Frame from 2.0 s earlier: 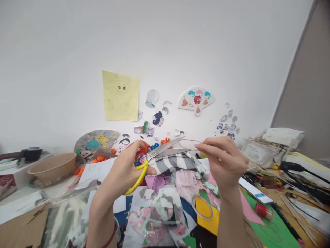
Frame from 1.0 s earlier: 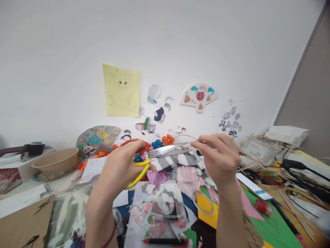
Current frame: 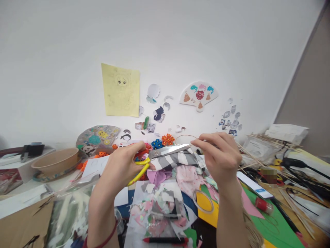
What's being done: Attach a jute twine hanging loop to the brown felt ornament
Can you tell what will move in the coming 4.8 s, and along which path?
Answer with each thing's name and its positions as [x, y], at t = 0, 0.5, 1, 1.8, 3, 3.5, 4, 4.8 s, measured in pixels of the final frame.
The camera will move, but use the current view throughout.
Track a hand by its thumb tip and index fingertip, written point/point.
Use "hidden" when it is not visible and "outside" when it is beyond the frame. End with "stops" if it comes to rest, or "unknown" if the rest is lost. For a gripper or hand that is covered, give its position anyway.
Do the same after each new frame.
scissors with red and yellow handles: [154, 154] [154, 154] [151, 152] [161, 138] [143, 130] [145, 139] [149, 149] [150, 151]
brown felt ornament with twine loop: hidden hidden hidden [187, 158] [198, 151] [206, 150] hidden hidden
left hand: [151, 162]/[145, 157] [152, 162]/[144, 159] [152, 161]/[139, 159] [173, 147]/[159, 146] [151, 143]/[136, 137] [149, 149]/[136, 138] [145, 156]/[142, 147] [146, 160]/[143, 151]
right hand: [205, 140]/[193, 144] [204, 140]/[194, 144] [203, 139]/[195, 142] [181, 148]/[178, 145] [187, 147]/[184, 146] [190, 141]/[187, 140] [192, 143]/[185, 141] [195, 142]/[187, 139]

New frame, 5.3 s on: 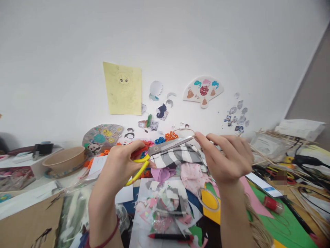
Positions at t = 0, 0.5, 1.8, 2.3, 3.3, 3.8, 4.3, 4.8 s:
scissors with red and yellow handles: [154, 149] [155, 149] [150, 135] [152, 135] [172, 145] [181, 146] [188, 151] [190, 154]
brown felt ornament with twine loop: hidden hidden [200, 150] [202, 153] [200, 139] [208, 139] [208, 136] [209, 136]
left hand: [151, 159]/[146, 152] [153, 161]/[146, 153] [152, 145]/[142, 145] [152, 145]/[144, 143] [175, 152]/[162, 150] [187, 154]/[168, 158] [194, 158]/[174, 162] [198, 162]/[178, 166]
right hand: [199, 140]/[193, 136] [201, 138]/[195, 137] [193, 142]/[193, 145] [194, 140]/[193, 144] [208, 129]/[204, 126] [222, 130]/[217, 131] [222, 131]/[218, 131] [225, 131]/[221, 130]

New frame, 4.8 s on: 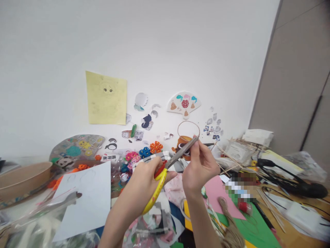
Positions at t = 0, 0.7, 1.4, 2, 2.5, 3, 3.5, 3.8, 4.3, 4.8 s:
scissors with red and yellow handles: [168, 165] [169, 167] [145, 145] [113, 141] [92, 143] [90, 145] [105, 140] [121, 141] [125, 159] [131, 166]
brown felt ornament with twine loop: [184, 147] [185, 147] [174, 152] [153, 162] [146, 175] [151, 166] [165, 159] [168, 157] [182, 157] [184, 155]
left hand: [175, 172]/[156, 178] [175, 176]/[159, 179] [159, 151]/[145, 158] [138, 146]/[127, 151] [125, 145]/[113, 150] [123, 144]/[113, 149] [124, 142]/[117, 152] [133, 149]/[118, 150] [133, 166]/[121, 156] [134, 174]/[126, 164]
right hand: [196, 142]/[193, 142] [196, 143]/[193, 142] [181, 143]/[179, 141] [156, 152]/[155, 149] [145, 168]/[145, 160] [149, 161]/[149, 159] [158, 154]/[160, 151] [166, 152]/[167, 147] [169, 155]/[170, 152] [172, 159]/[172, 158]

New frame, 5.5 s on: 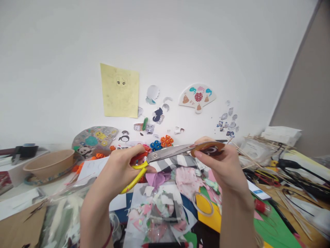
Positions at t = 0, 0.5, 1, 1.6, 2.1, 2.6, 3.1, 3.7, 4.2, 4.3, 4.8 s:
scissors with red and yellow handles: [153, 156] [152, 156] [143, 183] [131, 215] outside outside stops
brown felt ornament with twine loop: [208, 148] [209, 148] [207, 145] [175, 188] [165, 212] [166, 227] [168, 216] [163, 207] [162, 196] [162, 197] [161, 192]
left hand: [154, 165]/[145, 160] [152, 164]/[139, 165] unknown
right hand: [194, 152]/[195, 151] [195, 150]/[196, 150] [197, 143]/[198, 144] [176, 182]/[176, 177] [165, 207]/[167, 197] [162, 222]/[162, 210] [165, 214]/[163, 201] [162, 189]/[160, 194] [155, 184]/[156, 188] [156, 185]/[157, 190] [157, 176]/[154, 181]

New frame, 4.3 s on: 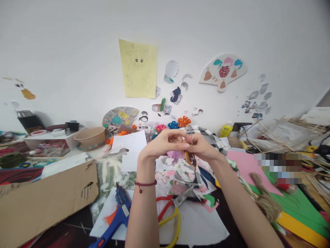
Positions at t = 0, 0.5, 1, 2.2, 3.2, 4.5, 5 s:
brown felt ornament with twine loop: [190, 157] [189, 154] [187, 148] [181, 148] [173, 146] [177, 145] hidden
left hand: [193, 146]/[191, 143] [189, 136]/[183, 138] [190, 136]/[186, 134] [187, 133]/[182, 136] [175, 127]/[179, 130] [181, 130]/[184, 133] [187, 128]/[184, 129]
right hand: [185, 147]/[183, 153] [185, 141]/[180, 147] [182, 136]/[179, 138] [184, 143]/[176, 142] [177, 137]/[182, 137] [180, 136]/[181, 138] [183, 135]/[183, 138]

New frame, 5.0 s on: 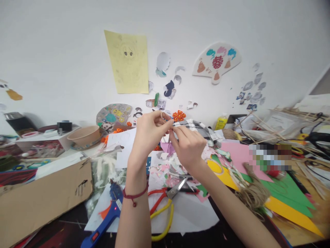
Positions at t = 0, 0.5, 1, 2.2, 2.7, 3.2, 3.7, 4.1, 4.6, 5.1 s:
brown felt ornament with twine loop: hidden hidden hidden [174, 158] [166, 143] [171, 154] [161, 148] [155, 154] [156, 159] [162, 162]
left hand: [175, 122]/[172, 123] [176, 132]/[173, 127] [166, 124]/[169, 120] [172, 120]/[176, 115] [173, 110]/[180, 107] [172, 111]/[180, 107] [164, 115]/[167, 110] [165, 119]/[170, 115] [164, 119]/[171, 115] [167, 121]/[175, 118]
right hand: [172, 129]/[172, 132] [177, 127]/[177, 132] [175, 127]/[176, 131] [174, 143]/[170, 145] [176, 124]/[161, 127] [180, 149]/[159, 139] [160, 146]/[166, 144] [158, 152]/[158, 146] [155, 149]/[155, 147] [156, 152]/[158, 151]

